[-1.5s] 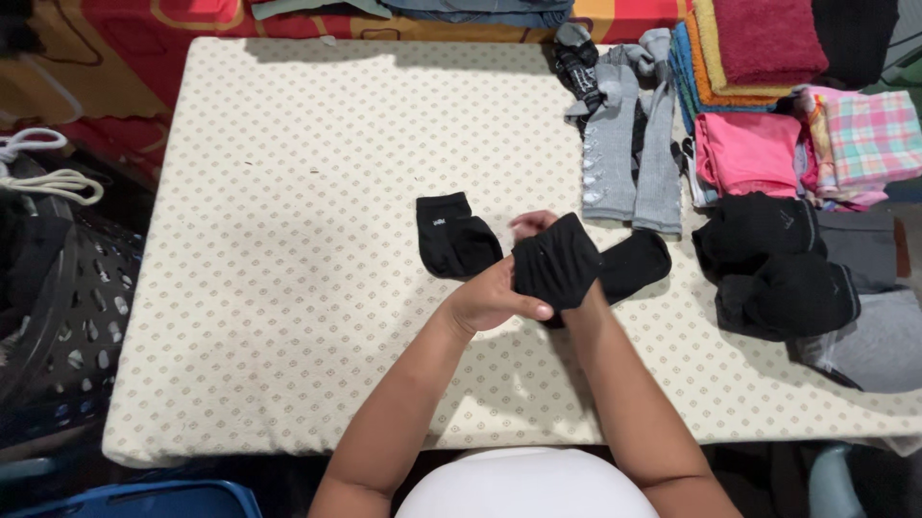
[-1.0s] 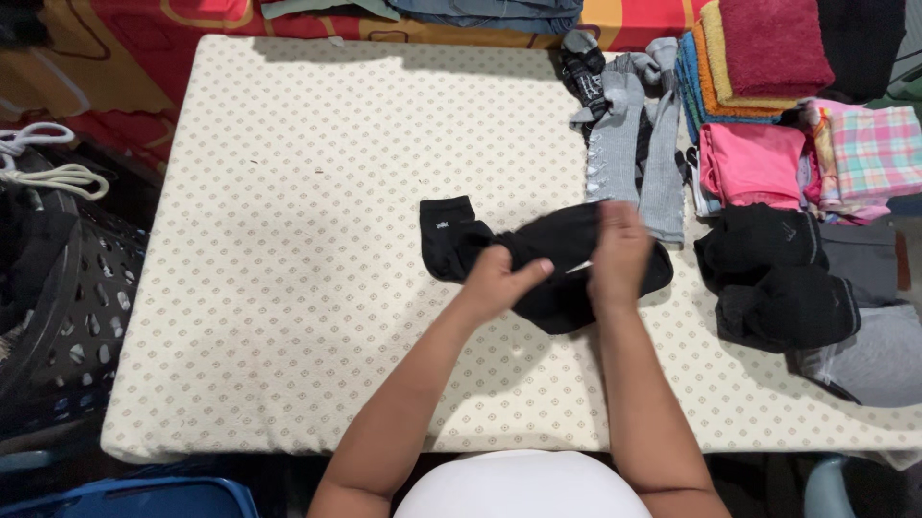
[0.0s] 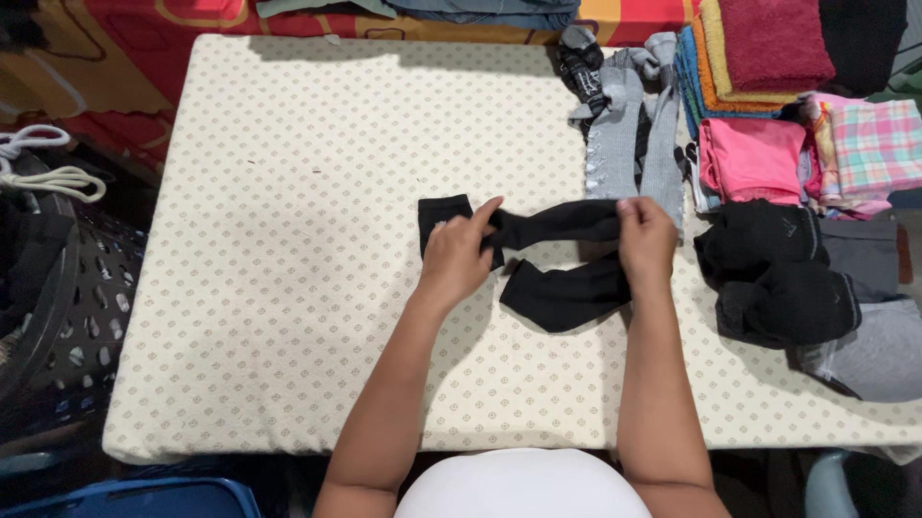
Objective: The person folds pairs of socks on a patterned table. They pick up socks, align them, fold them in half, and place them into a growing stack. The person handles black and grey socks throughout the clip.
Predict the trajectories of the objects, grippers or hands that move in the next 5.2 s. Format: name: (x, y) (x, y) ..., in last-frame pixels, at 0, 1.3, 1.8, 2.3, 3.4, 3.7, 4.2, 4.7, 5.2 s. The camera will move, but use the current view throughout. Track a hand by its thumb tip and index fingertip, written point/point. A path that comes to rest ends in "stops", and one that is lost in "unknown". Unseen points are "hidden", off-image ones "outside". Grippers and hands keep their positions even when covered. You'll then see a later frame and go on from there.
black ankle sock with white logo: (559, 222) (536, 221) (530, 231) (528, 215) (531, 217) (530, 216) (542, 218) (539, 223) (515, 220)
left hand: (496, 248)/(497, 205) (483, 211)/(471, 178) (531, 251)/(524, 198) (488, 214)/(491, 190) (473, 209)/(455, 179) (471, 200)/(472, 183) (479, 207)/(479, 178) (494, 228)/(494, 204) (480, 214)/(480, 192)
right hand: (627, 196)/(626, 204) (602, 207)/(614, 198) (547, 230)/(543, 228) (557, 247)/(565, 220) (594, 209)/(585, 198) (574, 222)/(577, 213) (617, 193)/(622, 195) (581, 208)/(589, 195) (524, 229)/(530, 223)

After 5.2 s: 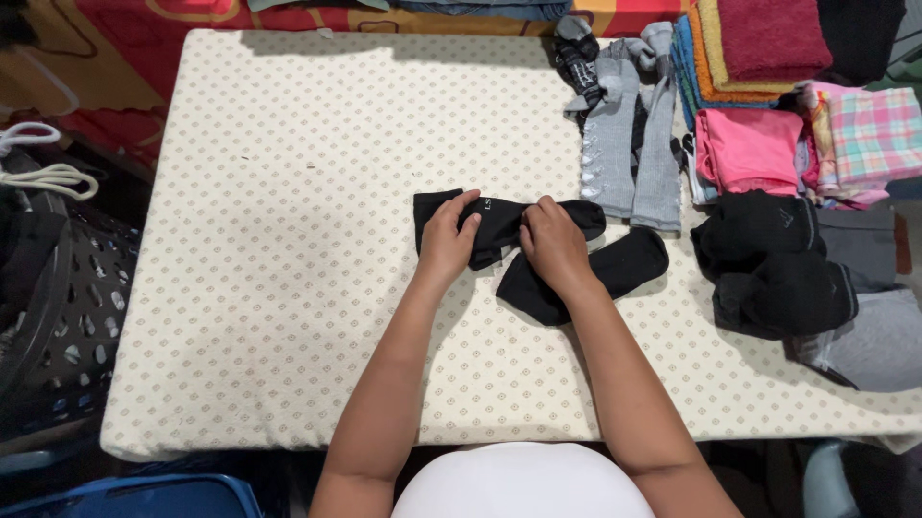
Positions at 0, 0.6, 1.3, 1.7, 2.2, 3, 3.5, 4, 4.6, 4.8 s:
black ankle sock with white logo: (513, 220) (516, 233) (541, 227) (538, 211) stops
black ankle sock with white logo: (429, 216) (429, 216) (455, 241) (480, 229) (534, 235) (513, 230) (518, 242) (531, 247) (514, 238) (530, 249)
left hand: (478, 213)/(478, 192) (469, 222)/(464, 191) (442, 214)/(426, 203) (456, 194)/(468, 189) (523, 240)/(537, 244) (512, 228)/(509, 224) (490, 216)/(497, 213) (540, 259)/(542, 221) (497, 245)/(492, 204) (530, 273)/(528, 210)
right hand: (522, 229)/(528, 222) (548, 240)/(551, 237) (596, 210)/(614, 188) (535, 241)/(538, 204) (529, 241)/(542, 242) (514, 251)/(525, 239) (556, 240)/(559, 204) (543, 243)/(547, 216) (518, 249)/(517, 215) (532, 241)/(530, 212)

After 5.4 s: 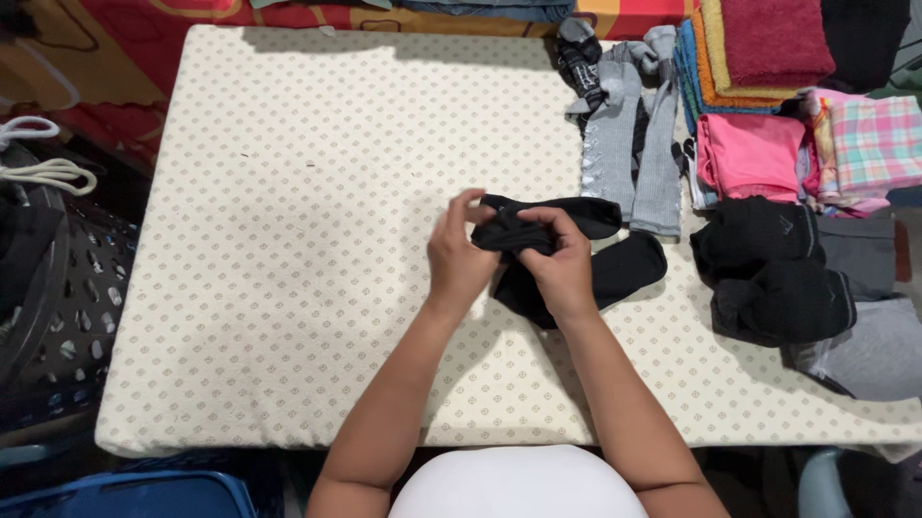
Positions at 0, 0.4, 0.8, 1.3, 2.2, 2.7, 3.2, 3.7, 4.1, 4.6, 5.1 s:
black ankle sock with white logo: (562, 206) (562, 206) (562, 206) (562, 206) (562, 206) (562, 206) (562, 206) (562, 206) (562, 206) (562, 206) (541, 216)
black ankle sock with white logo: (513, 235) (518, 239) (506, 234) (536, 284) (557, 220) (546, 221) (549, 222) (562, 223) (539, 233) stops
left hand: (497, 236)/(484, 197) (521, 259)/(523, 217) (488, 233)/(491, 212) (538, 298)/(550, 285) (500, 220)/(506, 208) (455, 193)/(453, 214) (454, 194)/(475, 204) (487, 221)/(477, 197) (488, 225)/(468, 204) (494, 234)/(471, 208) (498, 225)/(486, 196)
right hand: (517, 248)/(519, 216) (533, 239)/(533, 206) (526, 239)/(525, 218) (535, 214)/(521, 226) (659, 188)/(641, 196) (664, 185)/(646, 197) (647, 185)/(633, 198) (663, 183)/(654, 194) (592, 202)/(610, 186) (585, 215)/(610, 201) (606, 191)/(610, 195)

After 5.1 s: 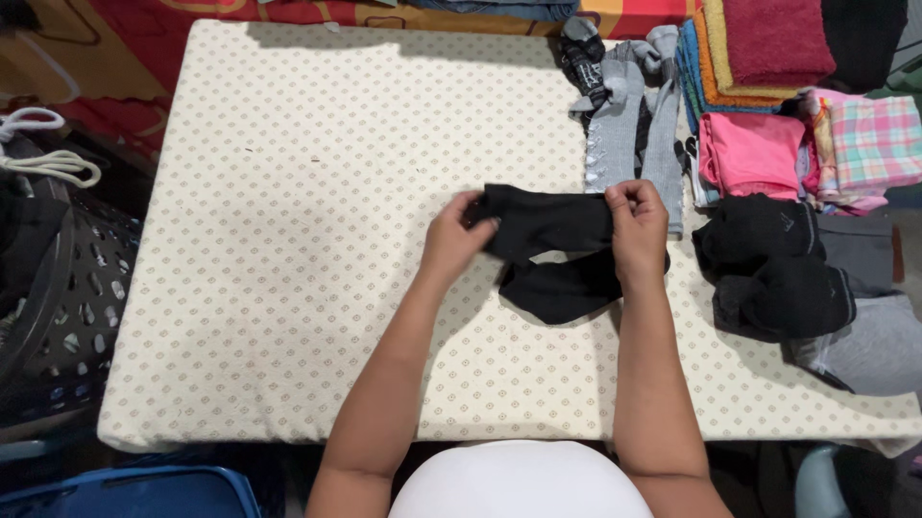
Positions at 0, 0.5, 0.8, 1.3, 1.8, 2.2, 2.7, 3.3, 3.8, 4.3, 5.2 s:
black ankle sock with white logo: (547, 206) (507, 216) (532, 212) (539, 215) (533, 225) (539, 208) (540, 202) (532, 205) (529, 211) (531, 219) (483, 268)
black ankle sock with white logo: (545, 227) (501, 233) (529, 220) (539, 223) (533, 232) (536, 220) (533, 212) (532, 211) (533, 218) (526, 227) (483, 270)
left hand: (499, 219)/(488, 191) (487, 206)/(481, 186) (509, 231)/(510, 187) (537, 239)/(529, 211) (519, 225)/(519, 205) (466, 191)/(476, 192) (457, 191)/(468, 193) (529, 228)/(529, 218) (520, 225)/(522, 218) (499, 217)/(512, 217) (517, 232)/(533, 246)
right hand: (607, 187)/(611, 191) (543, 250)/(532, 230) (568, 211)/(553, 210) (547, 231)/(555, 199) (516, 248)/(535, 208) (585, 219)/(596, 187) (586, 203)/(604, 186) (538, 222)/(554, 208) (526, 238)/(541, 206) (547, 226)/(556, 200) (534, 289)/(493, 265)

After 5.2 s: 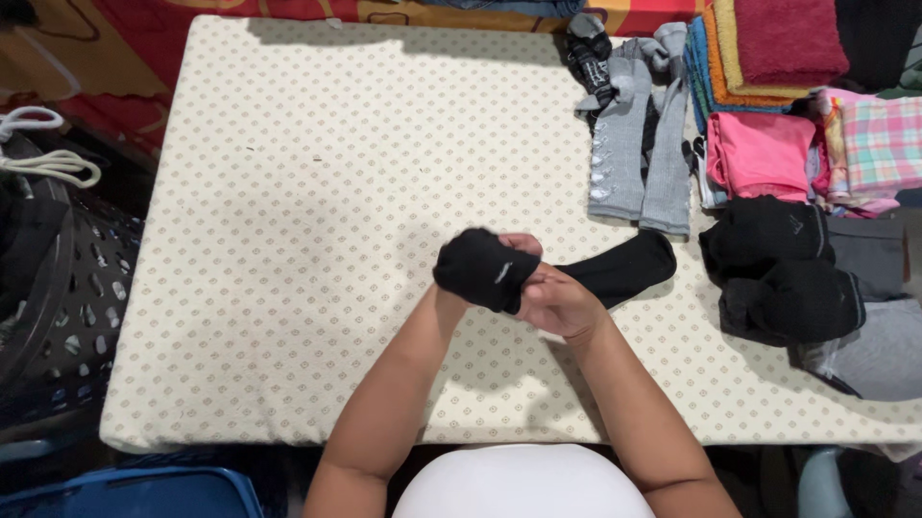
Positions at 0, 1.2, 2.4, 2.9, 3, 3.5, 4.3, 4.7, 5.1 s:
black ankle sock with white logo: (484, 268) (509, 228) (896, 197) (779, 228) (753, 236) (804, 228) (795, 226) stops
black ankle sock with white logo: (484, 270) (509, 231) (895, 200) (778, 231) (753, 239) (803, 231) (795, 227) stops
plain black ankle sock: (605, 276) (605, 276) (613, 278) (602, 275) (602, 275) (600, 274) (574, 276) (558, 264) (609, 259)
left hand: (519, 232)/(535, 246) (490, 200)/(494, 199) (561, 284)/(548, 270) (537, 272)/(552, 259) (538, 272)/(552, 260) (549, 263)/(548, 261) (526, 270)/(528, 239) (546, 241)/(539, 213) (542, 235)/(555, 222)
right hand: (535, 290)/(494, 266) (507, 247)/(516, 220) (890, 238)/(909, 212) (802, 243)/(819, 214) (768, 249)/(777, 220) (853, 236)/(827, 221) (618, 248)/(640, 233) (554, 272)/(568, 234) (618, 268)/(620, 224)

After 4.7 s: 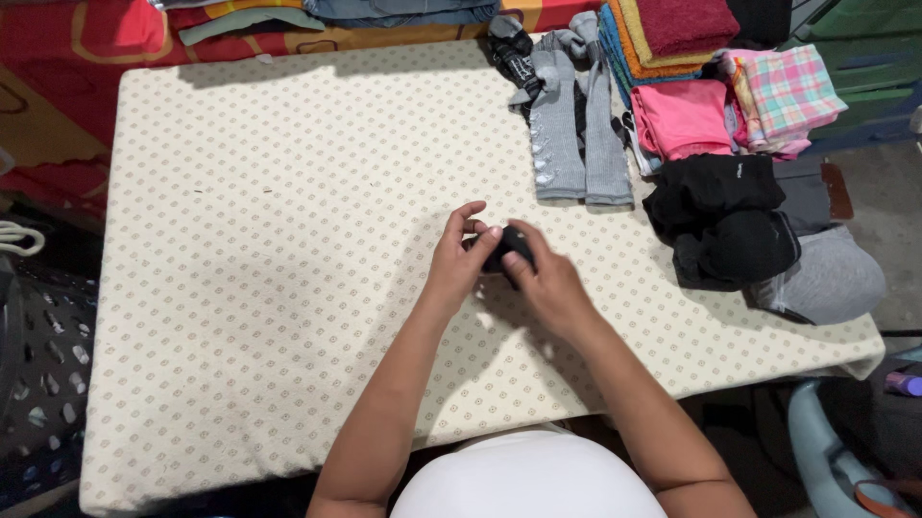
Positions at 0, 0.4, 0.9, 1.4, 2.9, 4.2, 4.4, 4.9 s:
plain black ankle sock: (507, 249) (553, 237) (702, 241) (735, 230) stops
long grey sock: (555, 121) (555, 121) (555, 121) (555, 121) (506, 172) (517, 174) (525, 172) (509, 176)
left hand: (495, 230)/(485, 206) (489, 225)/(501, 212) (510, 243)/(516, 235) (487, 227)/(495, 221) (444, 208)/(432, 186) (477, 228)/(474, 210) (474, 239)/(477, 218) (487, 241)/(493, 218)
right hand: (508, 259)/(515, 221) (567, 245)/(561, 204) (674, 237)/(739, 195) (606, 187)/(614, 166) (538, 127)/(550, 99) (511, 200)/(514, 200) (507, 205)/(507, 205) (498, 218)/(502, 180)

